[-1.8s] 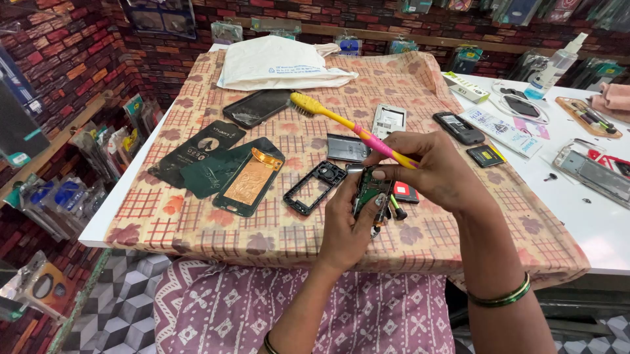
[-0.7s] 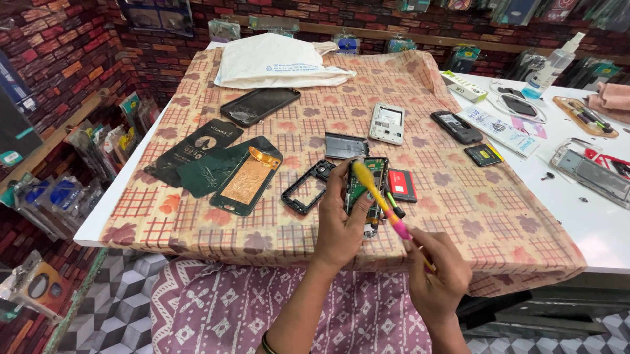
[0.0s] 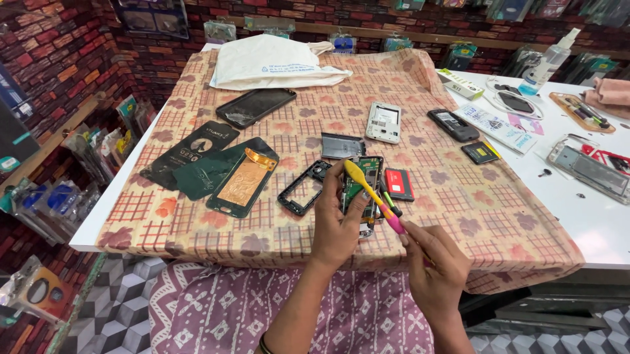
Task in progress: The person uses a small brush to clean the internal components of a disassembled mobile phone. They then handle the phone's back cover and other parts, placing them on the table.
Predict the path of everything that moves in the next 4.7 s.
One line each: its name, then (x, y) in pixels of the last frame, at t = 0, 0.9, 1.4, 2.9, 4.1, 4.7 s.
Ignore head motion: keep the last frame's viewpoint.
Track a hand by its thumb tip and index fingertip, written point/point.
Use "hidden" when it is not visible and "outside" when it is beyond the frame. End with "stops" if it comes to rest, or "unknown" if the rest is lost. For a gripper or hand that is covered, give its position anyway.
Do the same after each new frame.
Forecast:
yellow and pink toothbrush: (389, 215) (387, 225) (402, 216) (382, 224) (399, 216) (389, 222)
right hand: (407, 234)/(409, 219) (402, 246)/(406, 233) (409, 242)/(415, 230) (396, 249)/(402, 233) (405, 243)/(411, 227) (400, 247)/(406, 231)

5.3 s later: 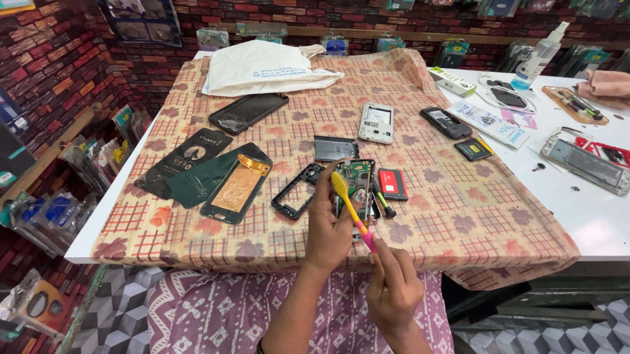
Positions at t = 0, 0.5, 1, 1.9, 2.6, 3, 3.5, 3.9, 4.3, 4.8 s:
yellow and pink toothbrush: (362, 230) (380, 223) (370, 222) (372, 222) (386, 218) (372, 222) (438, 211) (385, 154) (388, 147) (420, 175)
right hand: (382, 251)/(385, 235) (389, 247)/(393, 230) (383, 249)/(386, 232) (389, 246)/(393, 228) (390, 245)/(395, 224) (384, 244)/(389, 223) (396, 231)/(407, 216) (364, 194)/(372, 178) (365, 190)/(370, 183) (404, 202)/(404, 185)

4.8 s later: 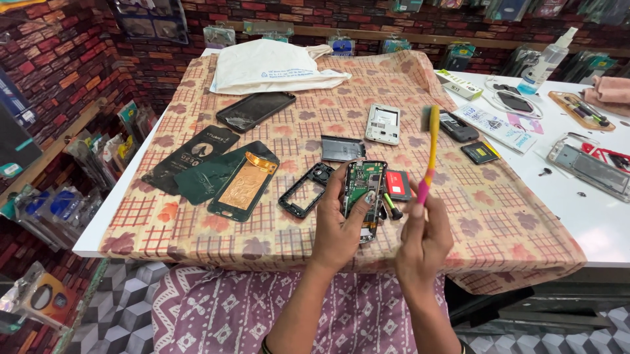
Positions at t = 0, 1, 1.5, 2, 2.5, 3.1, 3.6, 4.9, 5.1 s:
yellow and pink toothbrush: (428, 176) (379, 221) (389, 219) (395, 221) (396, 214) (387, 217) (373, 218) (375, 220) (401, 210)
right hand: (413, 202)/(412, 186) (391, 246)/(398, 225) (390, 248)/(399, 229) (396, 250)/(402, 231) (397, 242)/(404, 225) (391, 245)/(397, 226) (389, 244)/(393, 226) (392, 243)/(395, 227) (405, 240)/(411, 222)

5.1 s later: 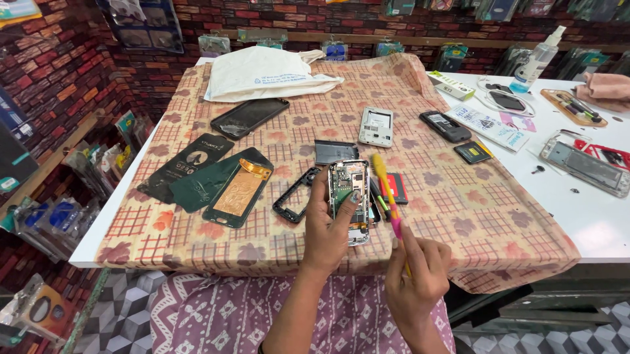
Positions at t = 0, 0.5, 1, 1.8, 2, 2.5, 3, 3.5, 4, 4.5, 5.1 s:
yellow and pink toothbrush: (394, 212) (382, 262) (378, 239) (375, 275) (365, 286) (380, 272) (367, 280) (437, 254) (390, 184) (416, 180) (415, 196)
keypad phone with exposed green circuit board: (348, 201) (344, 199) (340, 199) (334, 196) (334, 195) (333, 195) (333, 196) (336, 197) (337, 197) (330, 196) (314, 196)
left hand: (357, 195)/(343, 166) (352, 192)/(338, 164) (347, 192)/(330, 164) (339, 188)/(321, 162) (339, 185)/(323, 162) (340, 186)/(323, 164) (338, 185)/(321, 163) (342, 189)/(326, 163) (344, 190)/(327, 165) (333, 187)/(317, 164) (318, 188)/(296, 165)
right hand: (398, 242)/(403, 224) (388, 286)/(393, 270) (386, 267)/(389, 249) (378, 303)/(383, 286) (376, 310)/(378, 297) (381, 305)/(386, 288) (381, 305)/(381, 289) (393, 259)/(401, 264) (360, 222)/(370, 225) (421, 197)/(430, 193) (359, 221)/(359, 203)

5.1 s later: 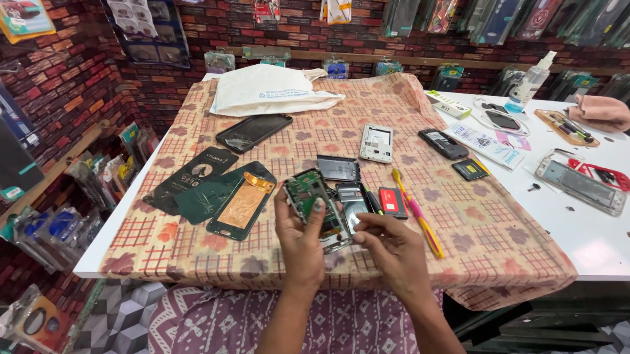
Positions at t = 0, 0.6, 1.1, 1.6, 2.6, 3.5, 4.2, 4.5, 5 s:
keypad phone with exposed green circuit board: (316, 209) (335, 210) (335, 214) (338, 207) (352, 200) (371, 199) (370, 202) stops
left hand: (320, 202)/(299, 179) (338, 211)/(323, 193) (339, 208)/(324, 196) (341, 210)/(325, 184) (325, 210)/(335, 207) (346, 218)/(349, 204) (334, 229)/(340, 218) (340, 229)/(347, 217) (338, 222)/(342, 217)
right hand: (359, 234)/(359, 216) (358, 232)/(365, 220) (349, 227)/(356, 216) (357, 222)/(362, 213) (385, 222)/(393, 196) (393, 205)/(393, 197) (392, 197)/(390, 186) (398, 199)/(394, 189) (394, 200)/(391, 193)

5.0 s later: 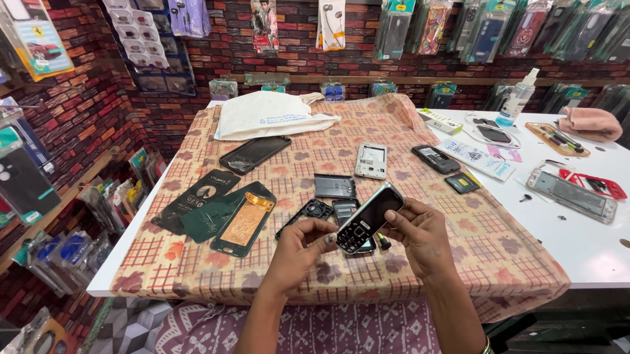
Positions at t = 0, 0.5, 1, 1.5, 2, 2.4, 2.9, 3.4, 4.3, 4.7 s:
keypad phone with exposed green circuit board: (368, 218) (366, 219) (365, 222) (364, 222) (357, 217) (347, 206) (363, 206) (352, 212) (324, 215) (327, 218)
left hand: (335, 236)/(338, 230) (333, 237)/(336, 233) (349, 224)/(352, 220) (347, 229)/(352, 222) (339, 223)/(343, 220) (330, 212)/(333, 206) (351, 212)/(358, 211) (349, 217)/(362, 207) (300, 213)/(325, 199) (303, 213)/(331, 199)
right hand: (387, 213)/(385, 206) (385, 210)/(382, 205) (383, 212)/(380, 201) (381, 213)/(378, 207) (390, 204)/(381, 195) (384, 245)/(389, 228) (375, 240)/(382, 231) (364, 246)/(371, 234) (447, 278)/(438, 261) (386, 270)/(389, 261)

